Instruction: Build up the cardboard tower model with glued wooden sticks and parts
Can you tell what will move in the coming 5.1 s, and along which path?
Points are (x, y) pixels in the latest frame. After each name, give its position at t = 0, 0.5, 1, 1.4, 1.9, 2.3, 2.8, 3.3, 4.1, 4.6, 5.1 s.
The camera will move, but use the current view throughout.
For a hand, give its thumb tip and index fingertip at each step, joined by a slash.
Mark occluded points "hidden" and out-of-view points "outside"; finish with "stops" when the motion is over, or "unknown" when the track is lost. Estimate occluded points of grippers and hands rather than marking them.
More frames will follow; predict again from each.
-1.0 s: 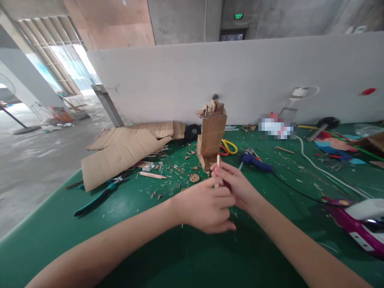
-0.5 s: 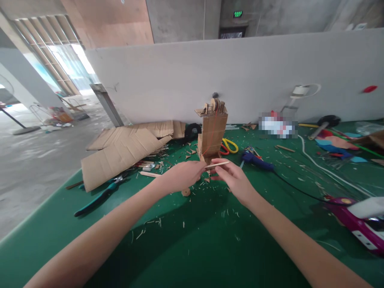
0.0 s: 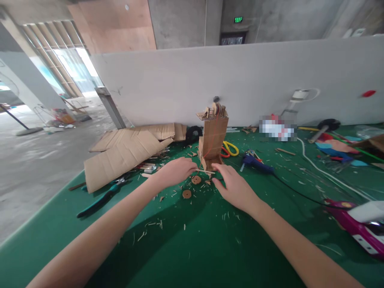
thin wooden stick: (203, 170) (211, 181) (200, 177) (200, 170) (181, 183) (181, 183) (181, 183) (201, 188) (176, 155) (186, 169) (199, 171)
teal-handled cutting pliers: (110, 191) (110, 191) (110, 191) (112, 190) (144, 175) (219, 166) (218, 176) (232, 172) (229, 173) (225, 177) (229, 174)
left hand: (195, 169)/(194, 174) (206, 179)/(206, 183) (156, 177)/(151, 181) (110, 194)/(105, 204) (130, 180)/(134, 188) (212, 172)/(213, 182) (224, 185)/(223, 188) (183, 180)/(184, 182) (190, 165)/(185, 163) (203, 173)/(202, 173) (192, 178)/(193, 171)
right hand: (215, 178)/(210, 166) (215, 177)/(211, 180) (210, 181)/(206, 175) (213, 177)/(208, 174) (209, 181)/(205, 174) (207, 188)/(204, 178) (210, 180)/(211, 161) (230, 162)/(227, 158) (226, 165)/(222, 164) (212, 174)/(214, 177) (216, 173)/(219, 175)

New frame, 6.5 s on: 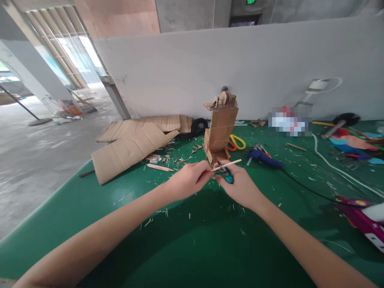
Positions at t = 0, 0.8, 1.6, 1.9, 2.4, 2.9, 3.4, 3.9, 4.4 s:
thin wooden stick: (223, 166) (229, 163) (238, 154) (239, 153) (240, 150) (234, 147) (227, 152) (225, 157) (222, 158)
teal-handled cutting pliers: (226, 174) (229, 173) (237, 167) (237, 167) (237, 165) (230, 166) (226, 173) (222, 186) (220, 180)
left hand: (211, 173)/(209, 177) (215, 171)/(213, 176) (229, 155)/(223, 164) (230, 155)/(225, 162) (229, 156)/(225, 158) (212, 157)/(217, 155) (206, 162)/(213, 162) (203, 166)/(209, 169) (202, 164)/(206, 167)
right hand: (217, 177)/(213, 169) (218, 174)/(217, 174) (226, 167)/(223, 163) (226, 166)/(227, 167) (227, 161)/(232, 170) (219, 161)/(221, 173) (214, 167)/(216, 179) (210, 170)/(212, 184) (209, 170)/(210, 186)

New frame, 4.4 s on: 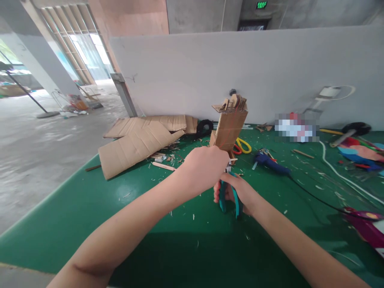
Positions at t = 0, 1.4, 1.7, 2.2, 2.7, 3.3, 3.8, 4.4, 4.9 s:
thin wooden stick: (232, 161) (225, 152) (216, 157) (226, 148) (227, 148) (226, 142) (227, 145) (228, 149) (229, 148)
teal-handled cutting pliers: (228, 182) (224, 167) (215, 170) (223, 165) (227, 165) (229, 164) (227, 166) (226, 167) (225, 168)
left hand: (211, 165)/(214, 168) (207, 154)/(206, 158) (202, 154)/(200, 159) (211, 149)/(207, 152) (217, 149)/(209, 151) (213, 144)/(208, 145) (215, 146)/(209, 147) (217, 148)/(209, 152) (216, 151)/(210, 155)
right hand: (217, 172)/(218, 188) (210, 171)/(214, 181) (205, 175)/(208, 183) (211, 172)/(214, 173) (216, 171)/(215, 170) (217, 170)/(217, 170) (218, 173)/(216, 172) stops

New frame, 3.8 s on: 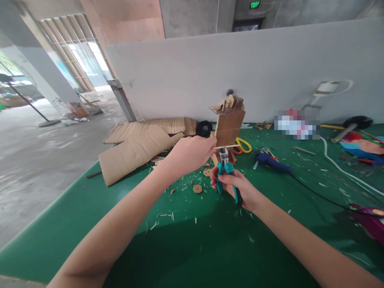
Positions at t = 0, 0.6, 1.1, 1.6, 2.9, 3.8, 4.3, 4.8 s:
thin wooden stick: (226, 146) (227, 150) (228, 150) (229, 150) (211, 159) (207, 153) (212, 163) (215, 167)
teal-handled cutting pliers: (226, 169) (225, 170) (223, 171) (223, 173) (234, 168) (232, 173) stops
short wooden stick offcut: hidden hidden hidden hidden (204, 189) (208, 195) (221, 210) hidden
left hand: (214, 148)/(208, 150) (215, 150)/(208, 154) (214, 153)/(209, 157) (206, 159)/(208, 161) (205, 160)/(205, 163) (203, 155)/(210, 151) (209, 162)/(207, 166) (212, 167)/(210, 172)
right hand: (218, 176)/(216, 175) (219, 177)/(213, 173) (218, 177)/(214, 175) (220, 181)/(213, 176) (221, 167)/(222, 175) (213, 192)/(204, 195) (229, 207)/(230, 215) (274, 242)/(260, 216)

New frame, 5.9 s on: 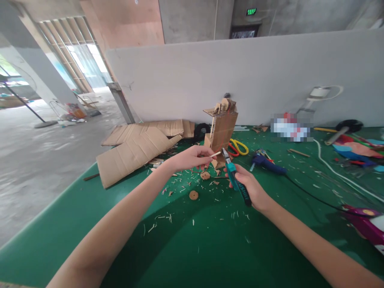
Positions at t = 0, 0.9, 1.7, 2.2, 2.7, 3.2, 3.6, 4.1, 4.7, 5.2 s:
thin wooden stick: (215, 154) (219, 160) (223, 162) (227, 159) (228, 158) (228, 158) (228, 159) (229, 162) (228, 164) (228, 166)
teal-handled cutting pliers: (232, 170) (233, 173) (237, 174) (237, 169) (240, 171) (263, 159) (244, 172) stops
left hand: (214, 160)/(216, 162) (220, 165)/(224, 168) (223, 166)/(228, 170) (224, 162)/(225, 171) (222, 161)/(226, 166) (224, 161)/(226, 165) (227, 162)/(230, 165) (228, 166)/(230, 169) (227, 167)/(230, 171) (228, 168)/(228, 172)
right hand: (233, 173)/(224, 166) (230, 179)/(224, 164) (227, 177)/(226, 169) (228, 170)/(231, 172) (229, 172)/(236, 180) (253, 157)/(253, 156) (235, 174)/(236, 162) (234, 174)/(235, 162) (234, 175)/(235, 166) (234, 174)/(237, 172)

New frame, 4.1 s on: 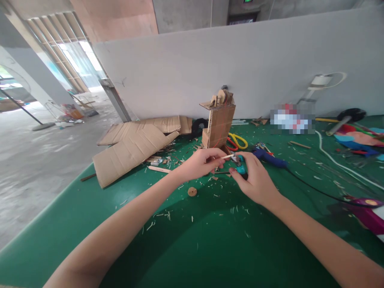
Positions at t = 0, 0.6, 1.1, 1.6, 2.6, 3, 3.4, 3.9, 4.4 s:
teal-handled cutting pliers: (240, 166) (239, 167) (241, 169) (242, 167) (241, 163) (239, 167) (232, 163) (233, 164) (241, 159)
left hand: (225, 161)/(228, 164) (224, 162)/(227, 166) (225, 163)/(225, 167) (227, 160)/(230, 164) (225, 158)/(224, 161) (234, 168)/(234, 166) (229, 164)/(225, 166) (234, 165)/(231, 165) (223, 153)/(220, 159)
right hand: (232, 169)/(233, 157) (231, 170)/(233, 161) (232, 169)/(235, 167) (231, 169)/(236, 169) (234, 164)/(232, 160) (232, 171)/(227, 163) (228, 169)/(234, 157) (220, 181)/(235, 147) (235, 164)/(234, 157)

